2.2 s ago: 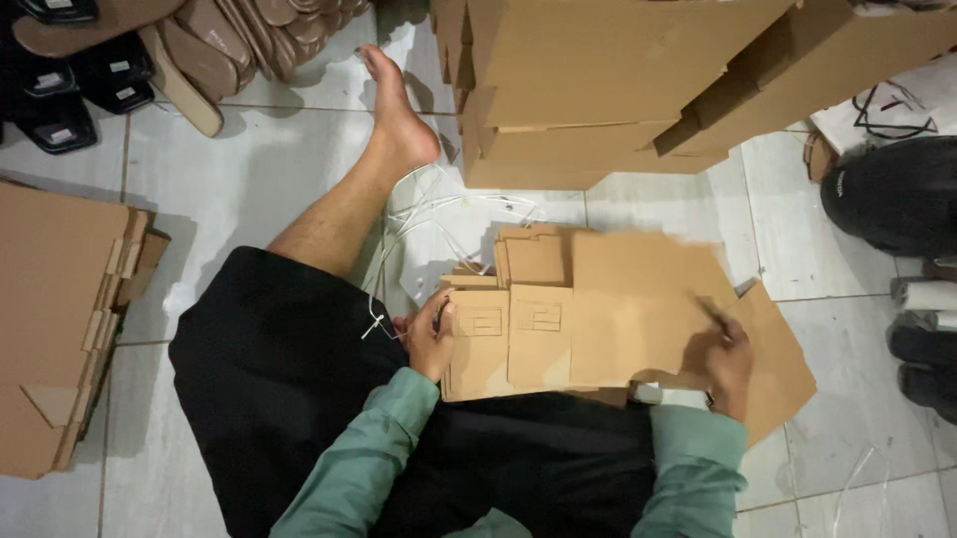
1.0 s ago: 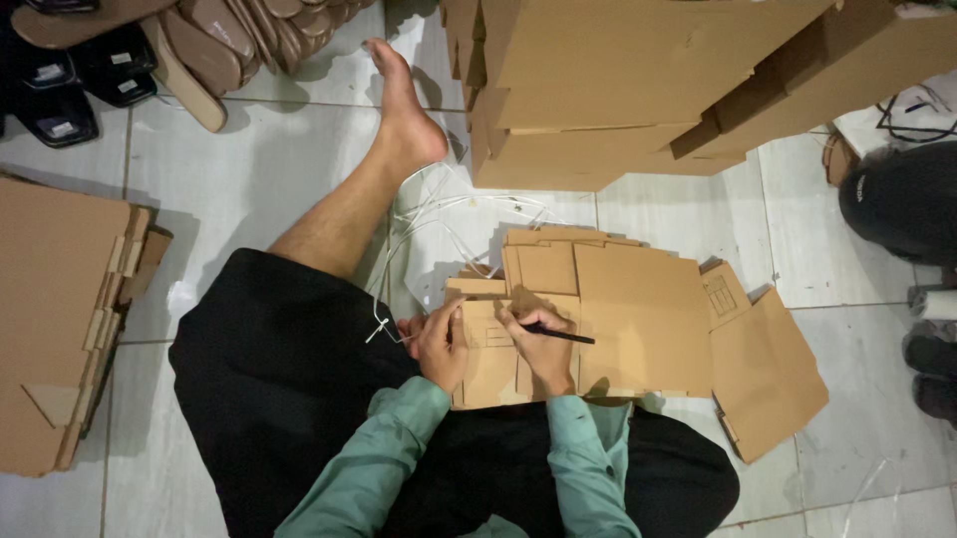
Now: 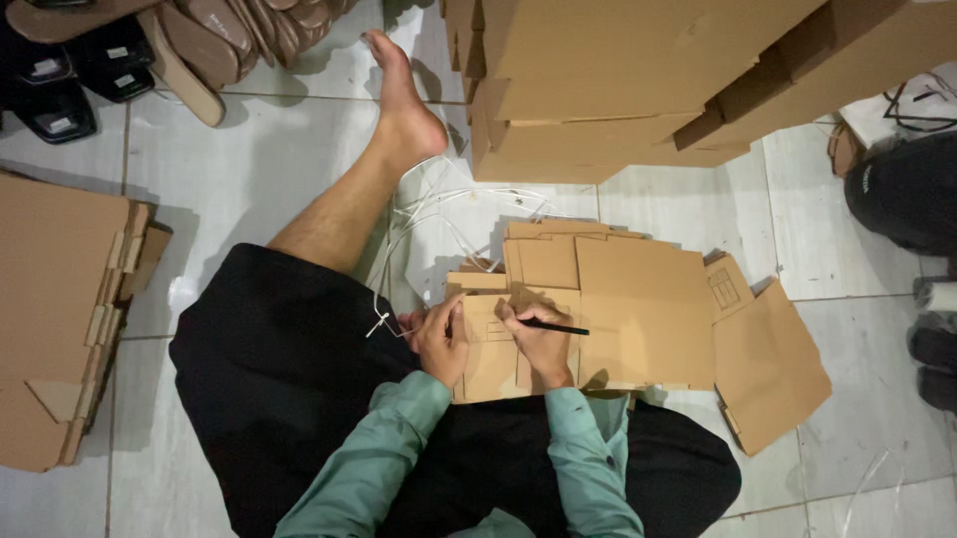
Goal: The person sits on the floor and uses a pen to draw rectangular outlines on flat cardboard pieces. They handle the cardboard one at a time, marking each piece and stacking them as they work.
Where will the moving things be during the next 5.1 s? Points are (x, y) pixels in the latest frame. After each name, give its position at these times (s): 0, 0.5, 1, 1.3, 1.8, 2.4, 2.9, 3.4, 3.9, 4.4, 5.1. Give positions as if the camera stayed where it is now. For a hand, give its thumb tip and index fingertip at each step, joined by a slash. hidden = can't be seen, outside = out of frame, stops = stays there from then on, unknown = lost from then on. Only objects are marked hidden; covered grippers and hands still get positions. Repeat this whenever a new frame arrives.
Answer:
black pen: (550, 326) (550, 325) (551, 327) (543, 328) (549, 326) (547, 324) (573, 329) (541, 333) stops
flat cardboard box blank: (631, 312) (631, 312) (631, 312) (631, 312) (631, 312) (631, 312) (650, 308) (681, 306) stops
flat cardboard box blank: (487, 348) (487, 348) (487, 348) (487, 348) (487, 348) (487, 348) (510, 349) (522, 368) stops
left hand: (458, 308)/(461, 295) (459, 307)/(462, 295) (458, 307)/(461, 294) (457, 304)/(460, 292) (456, 305)/(459, 292) (456, 304)/(459, 291) (482, 327)/(460, 288) (506, 342)/(461, 290) (495, 346)/(466, 297) (496, 346)/(466, 297) (474, 336)/(470, 296)

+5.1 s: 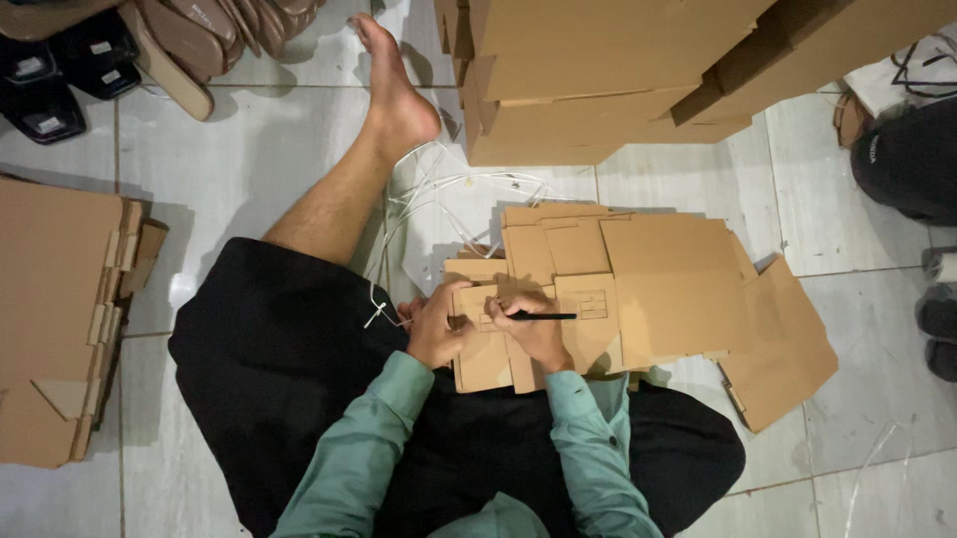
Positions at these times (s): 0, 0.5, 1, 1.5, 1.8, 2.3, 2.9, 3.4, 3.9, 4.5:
black pen: (537, 315) (536, 313) (534, 313) (538, 312) (556, 307) (539, 315) (532, 313) stops
flat cardboard box blank: (483, 345) (483, 345) (483, 345) (483, 345) (483, 345) (521, 351) stops
left hand: (473, 324)/(467, 285) (471, 324)/(466, 286) (470, 321)/(465, 285) (466, 323)/(463, 285) (458, 323)/(462, 274) (505, 332)/(453, 272) (497, 334)/(451, 273) (496, 334)/(452, 273) (458, 292)/(449, 267) (462, 293)/(448, 270)

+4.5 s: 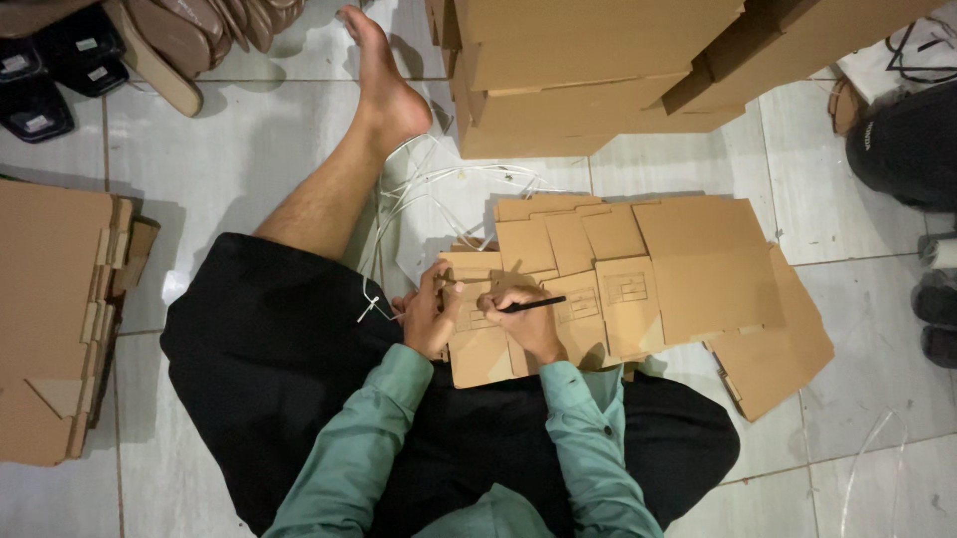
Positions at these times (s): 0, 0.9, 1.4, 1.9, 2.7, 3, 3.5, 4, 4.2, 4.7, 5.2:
black pen: (528, 305) (531, 303) (575, 298) (533, 288) (534, 290) (537, 290) (533, 287) stops
flat cardboard box blank: (519, 350) (519, 350) (586, 333) (601, 327) stops
flat cardboard box blank: (478, 341) (478, 341) (515, 345) (519, 358) stops
left hand: (459, 288)/(445, 265) (461, 290)/(445, 264) (497, 331)/(473, 285) (467, 305)/(436, 272) (481, 318)/(471, 285) (482, 318)/(471, 283) (481, 317)/(470, 282) stops
right hand: (487, 302)/(503, 311) (487, 304)/(503, 312) (522, 278)/(536, 295) (490, 278)/(500, 290) (487, 277)/(498, 291) (490, 276)/(502, 291) (488, 278)/(501, 291) (485, 283)/(497, 295) stops

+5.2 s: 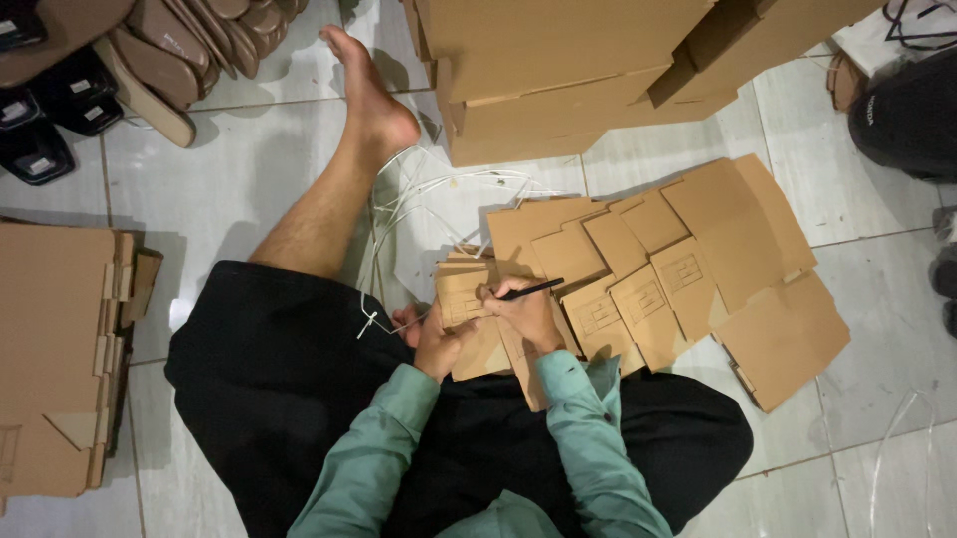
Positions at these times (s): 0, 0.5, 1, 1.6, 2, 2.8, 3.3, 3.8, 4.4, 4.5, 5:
black pen: (528, 290) (536, 287) (731, 300) (692, 342) (690, 307) (685, 309) (712, 328) (698, 325) (680, 322) (719, 333) (936, 404)
flat cardboard box blank: (722, 239) (722, 239) (740, 243) (723, 332) (644, 314) (611, 342) (675, 349) (663, 410) (657, 349) (671, 364) (911, 354)
flat cardboard box blank: (648, 312) (648, 312) (648, 312) (557, 326) hidden hidden hidden hidden hidden hidden hidden
flat cardboard box blank: (600, 323) (600, 323) (600, 323) (519, 353) hidden hidden hidden hidden hidden hidden hidden
flat cardboard box blank: (522, 360) (522, 360) (522, 360) (522, 360) (500, 338) hidden hidden hidden hidden hidden hidden
flat cardboard box blank: (465, 306) (467, 311) (471, 322) (472, 329) (468, 329) (460, 311) hidden hidden hidden hidden hidden
left hand: (476, 322)/(467, 289) (477, 324)/(460, 289) (478, 323)/(439, 294) (482, 336)/(439, 295) (478, 341)/(438, 299) (495, 339)/(456, 302) (464, 375)/(459, 341) (502, 389)/(489, 364) (485, 342)/(454, 320) (480, 345)/(456, 314) (344, 47)/(435, 34)
right hand: (485, 295)/(498, 304) (488, 293)/(504, 304) (723, 290)/(739, 289) (695, 347)/(687, 321) (676, 307)/(692, 302) (689, 311)/(698, 298) (715, 330)/(705, 303) (706, 311)/(695, 292) (672, 318)/(682, 297) (712, 310)/(711, 305) (952, 393)/(930, 388)

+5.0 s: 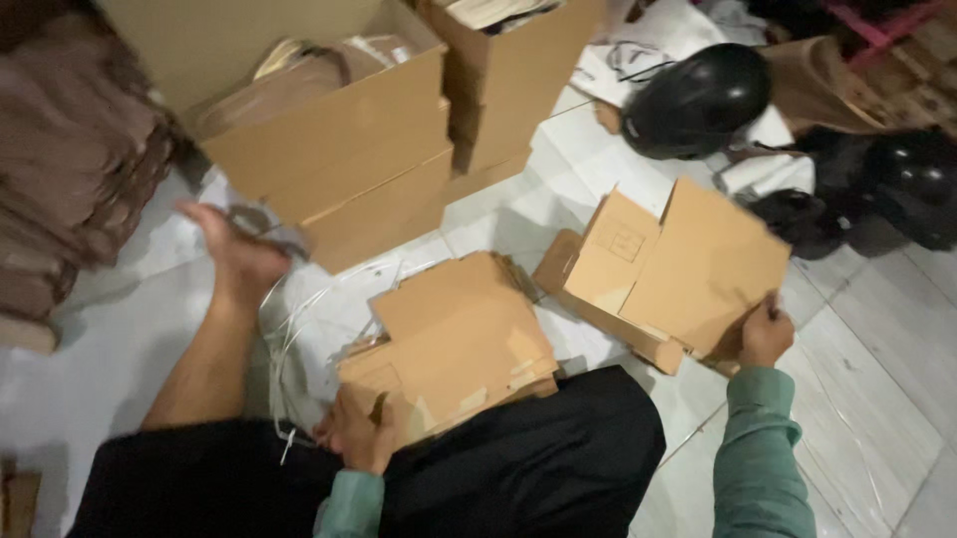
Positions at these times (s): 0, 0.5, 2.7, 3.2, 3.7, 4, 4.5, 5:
black pen: (773, 306) (531, 319) hidden (523, 301) (467, 326) (403, 342) stops
flat cardboard box blank: (695, 269) (614, 283) stops
flat cardboard box blank: (456, 341) (456, 341) (456, 341) (415, 353) (414, 335) (419, 314) stops
left hand: (180, 192)/(263, 163) (388, 393)/(355, 376) (393, 398)/(380, 390) (366, 391)/(344, 382) (331, 385)/(327, 368) stops
right hand: (776, 293)/(765, 296) (536, 320)/(541, 307) unknown

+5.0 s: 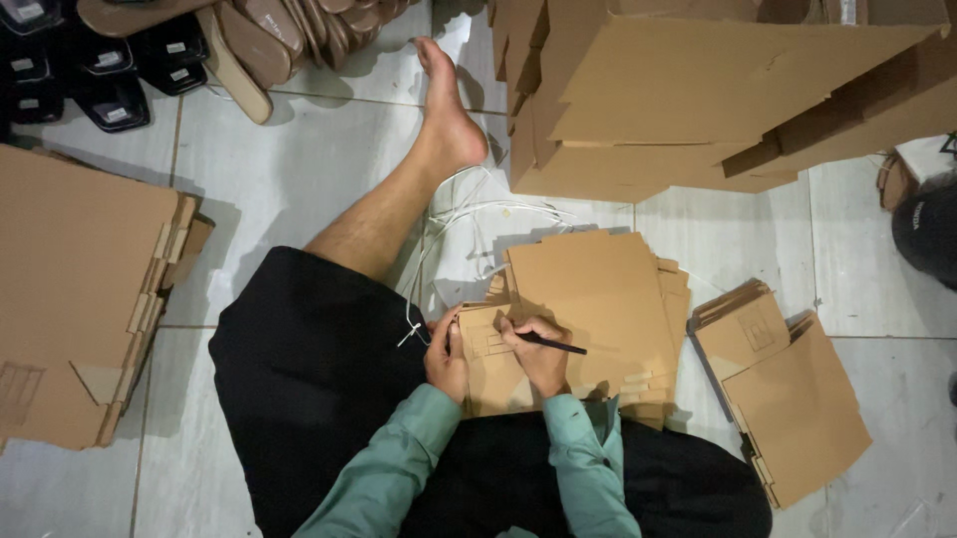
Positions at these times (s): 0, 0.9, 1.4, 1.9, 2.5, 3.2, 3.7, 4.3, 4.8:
black pen: (546, 342) (551, 337) (545, 342) (543, 338) (543, 338) (549, 338) (574, 351) (554, 349) (554, 345)
flat cardboard box blank: (579, 314) (579, 314) (579, 314) (579, 314) (579, 314) (579, 314) (592, 331) (628, 327) (634, 322)
left hand: (456, 325)/(460, 307) (455, 326)/(459, 308) (453, 327)/(457, 308) (453, 327)/(458, 308) (450, 326)/(456, 307) (459, 328)/(457, 308) (490, 346)/(465, 325) (485, 353)/(472, 317) (472, 342)/(470, 316)
right hand: (504, 323)/(515, 334) (507, 325)/(521, 333) (503, 331)/(515, 343) (501, 330)/(514, 340) (502, 330)/(517, 341) (506, 333)/(522, 343) (523, 335)/(538, 351) (506, 339)/(521, 349) (511, 327)/(525, 340)

